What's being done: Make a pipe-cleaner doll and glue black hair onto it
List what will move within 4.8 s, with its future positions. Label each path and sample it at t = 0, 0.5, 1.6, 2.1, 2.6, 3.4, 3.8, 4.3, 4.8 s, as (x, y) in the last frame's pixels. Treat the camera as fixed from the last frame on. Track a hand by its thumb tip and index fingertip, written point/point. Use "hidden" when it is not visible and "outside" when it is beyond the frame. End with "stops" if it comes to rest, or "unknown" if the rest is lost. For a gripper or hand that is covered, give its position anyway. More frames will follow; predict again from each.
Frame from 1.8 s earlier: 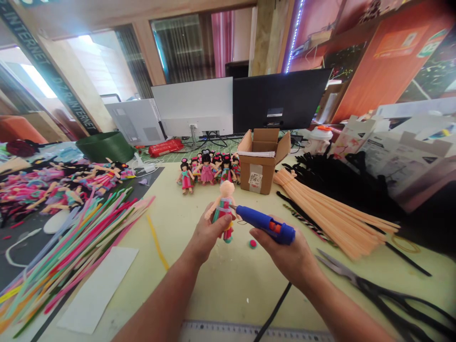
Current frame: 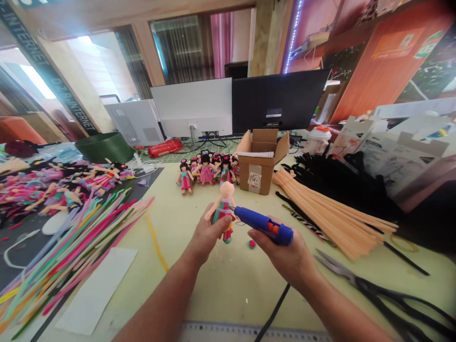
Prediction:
hairless pipe-cleaner doll: (225, 211) (225, 210) (220, 208) (219, 211) (219, 211) (229, 221) (233, 223) stops
blue hot glue gun: (265, 225) (263, 226) (288, 209) (290, 220) stops
small pink and teal pipe-cleaner disc: (252, 244) (252, 244) (252, 244) (252, 244) (251, 244) (236, 222) stops
left hand: (231, 214)/(229, 203) (232, 214)/(228, 204) (224, 210)/(226, 206) (225, 214)/(226, 205) (224, 214)/(226, 208) (236, 224)/(235, 219) (240, 227)/(238, 218) stops
right hand: (249, 230)/(256, 235) (249, 231)/(257, 238) (279, 212)/(282, 215) (265, 230)/(260, 234) (255, 242)/(250, 242) (236, 222)/(241, 220) (237, 222)/(240, 222) (238, 222)/(242, 221) (238, 221)/(246, 223)

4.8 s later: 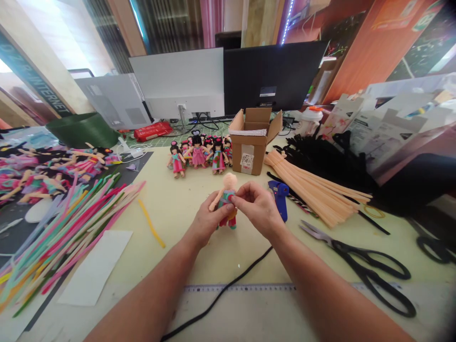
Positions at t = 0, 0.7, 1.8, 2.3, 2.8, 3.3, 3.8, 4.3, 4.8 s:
hairless pipe-cleaner doll: (228, 200) (229, 202) (232, 207) stops
left hand: (235, 203)/(233, 197) (234, 204)/(230, 197) (236, 208)/(237, 199) (236, 211)/(234, 200) (236, 213)/(232, 201) (237, 212)/(233, 207) stops
right hand: (231, 197)/(239, 199) (231, 197)/(240, 198) (232, 196)/(241, 189) (232, 200)/(231, 201) (232, 202)/(235, 201) (232, 205)/(234, 201) (234, 196)/(234, 203) (230, 203)/(232, 202) (229, 204)/(230, 203)

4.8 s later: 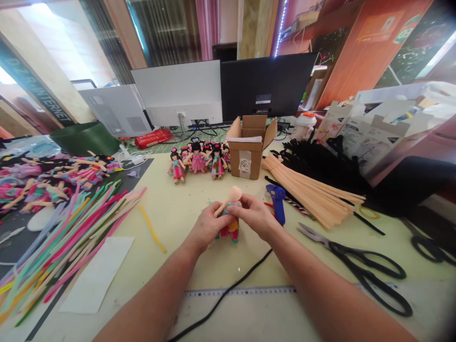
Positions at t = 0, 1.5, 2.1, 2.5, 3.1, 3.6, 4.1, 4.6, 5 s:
hairless pipe-cleaner doll: (232, 214) (227, 200) (220, 204) (221, 201) (215, 207) (213, 211) (214, 209) (222, 215) (223, 217)
small pink and teal pipe-cleaner disc: hidden (227, 196) (220, 195) (216, 193) hidden hidden hidden hidden hidden
left hand: (236, 214)/(229, 214) (229, 213)/(228, 200) (220, 203)/(220, 201) (214, 199)/(219, 194) (215, 197)/(215, 202) (214, 200)/(214, 204) (215, 198)/(214, 197) (222, 202)/(225, 201) (224, 204)/(227, 201)
right hand: (228, 209)/(229, 207) (234, 196)/(234, 199) (231, 200)/(229, 205) (224, 213)/(219, 209) (220, 217)/(211, 206) (217, 220)/(213, 217) (219, 217)/(213, 212) (226, 204)/(223, 206) (226, 204)/(225, 207)

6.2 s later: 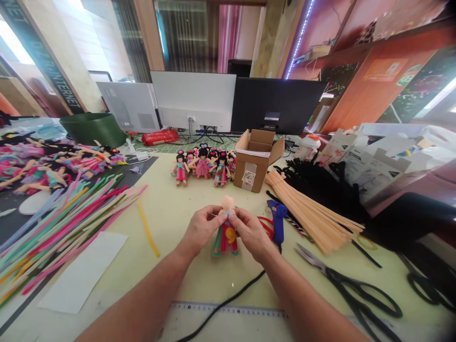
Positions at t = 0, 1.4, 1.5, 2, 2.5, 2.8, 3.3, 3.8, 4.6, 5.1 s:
hairless pipe-cleaner doll: (227, 226) (222, 217) (223, 216) (225, 211) (225, 210) (224, 208) (220, 217) (226, 219) (236, 215) (246, 243)
left hand: (227, 214)/(228, 211) (221, 208)/(220, 209) (225, 213)/(222, 209) (214, 202)/(214, 200) (217, 205)/(218, 202) (226, 211)/(223, 202) (225, 213)/(224, 205) (231, 221)/(228, 207) (213, 202)/(212, 194) (220, 202)/(217, 197)
right hand: (228, 214)/(225, 217) (222, 224)/(222, 220) (224, 221)/(222, 219) (225, 224)/(221, 214) (224, 223)/(224, 213) (221, 226)/(228, 203) (224, 226)/(230, 207) (226, 227)/(229, 216) (236, 213)/(239, 209) (298, 199)/(293, 202)

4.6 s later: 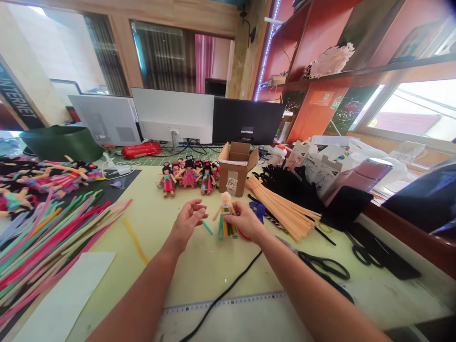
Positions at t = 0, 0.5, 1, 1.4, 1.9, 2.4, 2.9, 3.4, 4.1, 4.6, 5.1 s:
hairless pipe-cleaner doll: (227, 216) (237, 239) stops
bunch of short black pipe cleaners: hidden hidden (263, 189) (294, 181) (257, 249) (287, 268) (354, 270) (317, 283) (257, 274) (250, 268) (242, 257)
single short black pipe cleaner: hidden hidden hidden hidden (240, 257) (245, 267) (295, 230) hidden hidden hidden hidden
left hand: (206, 206)/(204, 200) (213, 205)/(208, 202) (214, 209)/(209, 208) (242, 222)/(237, 221) (251, 267)/(246, 267) (258, 271)/(251, 271) (300, 231)/(301, 237) (309, 250)/(299, 255) (253, 258)/(245, 263) (256, 264)/(250, 258) (222, 235)/(236, 243)
right hand: (226, 214)/(229, 211) (276, 197)/(272, 200) (265, 187)/(266, 183) (297, 172)/(292, 177) (254, 244)/(248, 235) (279, 257)/(277, 253) (351, 258)/(341, 253) (310, 275)/(301, 266) (259, 279)/(257, 274) (254, 269)/(253, 275) (257, 266)/(256, 268)

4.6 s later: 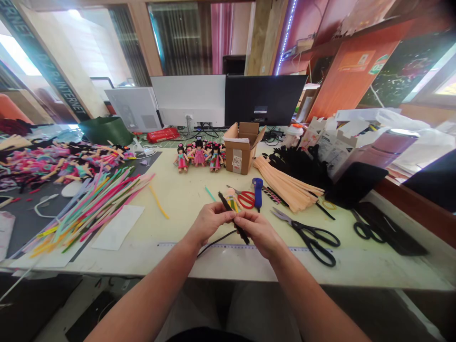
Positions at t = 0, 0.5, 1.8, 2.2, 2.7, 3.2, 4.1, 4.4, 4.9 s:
bunch of short black pipe cleaners: (234, 218) (229, 210) (232, 219) (232, 221) (232, 227) (239, 223) (240, 234) (237, 243) (238, 241)
left hand: (238, 214)/(235, 213) (211, 191)/(226, 202) (233, 209)/(232, 210) (233, 210)/(232, 214) (238, 213)/(235, 217) (239, 233)/(238, 221) (240, 237)/(243, 216) (238, 243)/(243, 227) (238, 240)/(237, 235)
right hand: (235, 217)/(236, 223) (241, 219)/(240, 221) (233, 215)/(233, 214) (235, 218)/(232, 210) (236, 213)/(237, 214) (249, 218)/(248, 213) (242, 237)/(237, 253) (239, 247)/(248, 268) (237, 249)/(237, 261)

